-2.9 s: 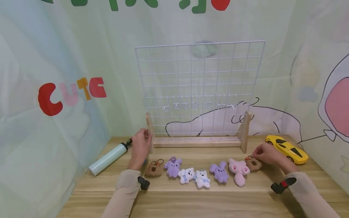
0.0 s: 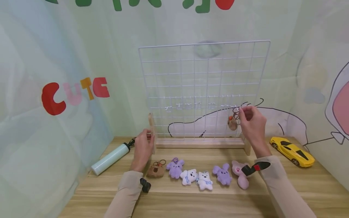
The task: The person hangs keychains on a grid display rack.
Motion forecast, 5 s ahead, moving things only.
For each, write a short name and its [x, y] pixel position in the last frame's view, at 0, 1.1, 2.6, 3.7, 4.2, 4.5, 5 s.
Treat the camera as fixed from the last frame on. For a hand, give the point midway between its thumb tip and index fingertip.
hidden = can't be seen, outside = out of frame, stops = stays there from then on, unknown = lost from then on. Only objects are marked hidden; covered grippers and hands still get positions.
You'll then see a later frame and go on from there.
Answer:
pink plush keychain: [240, 173] [240, 173] [240, 176] [239, 169] [236, 157] [240, 146] [240, 147]
right hand: [233, 110] [232, 151] [233, 169] [237, 158] [238, 149] [241, 143] [240, 138]

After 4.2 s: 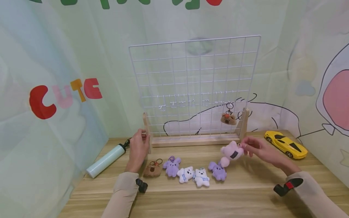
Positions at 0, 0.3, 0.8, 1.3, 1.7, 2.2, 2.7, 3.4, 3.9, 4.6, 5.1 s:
pink plush keychain: [231, 153] [235, 142] [236, 143] [231, 136] [223, 129] [220, 119] stops
right hand: [234, 145] [236, 139] [235, 134] [228, 128] [221, 117] [218, 105] [218, 102] [217, 102] [226, 106] [215, 150] [214, 162]

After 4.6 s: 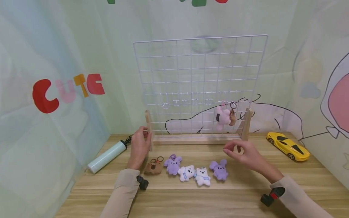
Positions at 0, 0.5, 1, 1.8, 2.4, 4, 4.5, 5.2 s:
purple bunny plush keychain: [219, 171] [219, 171] [219, 170] [226, 173] [230, 174] [228, 158] [232, 151] [232, 156]
right hand: [217, 149] [215, 161] [207, 164] [209, 170] [211, 168] [221, 143] [225, 138] [223, 141]

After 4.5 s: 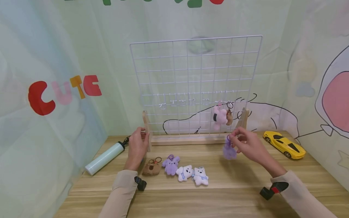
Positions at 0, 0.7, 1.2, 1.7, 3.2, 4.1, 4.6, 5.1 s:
purple bunny plush keychain: [230, 150] [229, 155] [225, 152] [224, 136] [206, 115] stops
right hand: [222, 137] [220, 140] [218, 137] [218, 119] [201, 100] [202, 101] [199, 132] [196, 163]

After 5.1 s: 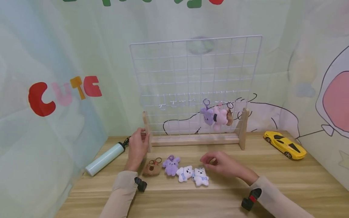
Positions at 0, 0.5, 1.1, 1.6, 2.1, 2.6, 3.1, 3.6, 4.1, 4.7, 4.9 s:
white dog plush keychain: [201, 177] [201, 177] [200, 177] [200, 177] [201, 176] [203, 160] [210, 157] [207, 147] [212, 136] [199, 126] [195, 118]
right hand: [196, 164] [194, 168] [197, 169] [200, 169] [199, 166] [199, 153] [200, 146] [200, 140] [203, 124] [194, 116] [191, 108]

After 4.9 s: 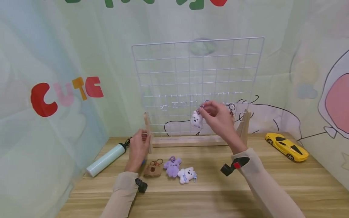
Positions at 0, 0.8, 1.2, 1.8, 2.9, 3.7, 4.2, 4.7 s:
white dog plush keychain: [187, 175] [187, 175] [187, 175] [187, 175] [187, 175] [189, 174] [191, 171] [202, 166]
right hand: [193, 109] [188, 102] [190, 101] [190, 117] [189, 174] [190, 175] [193, 170] [196, 156]

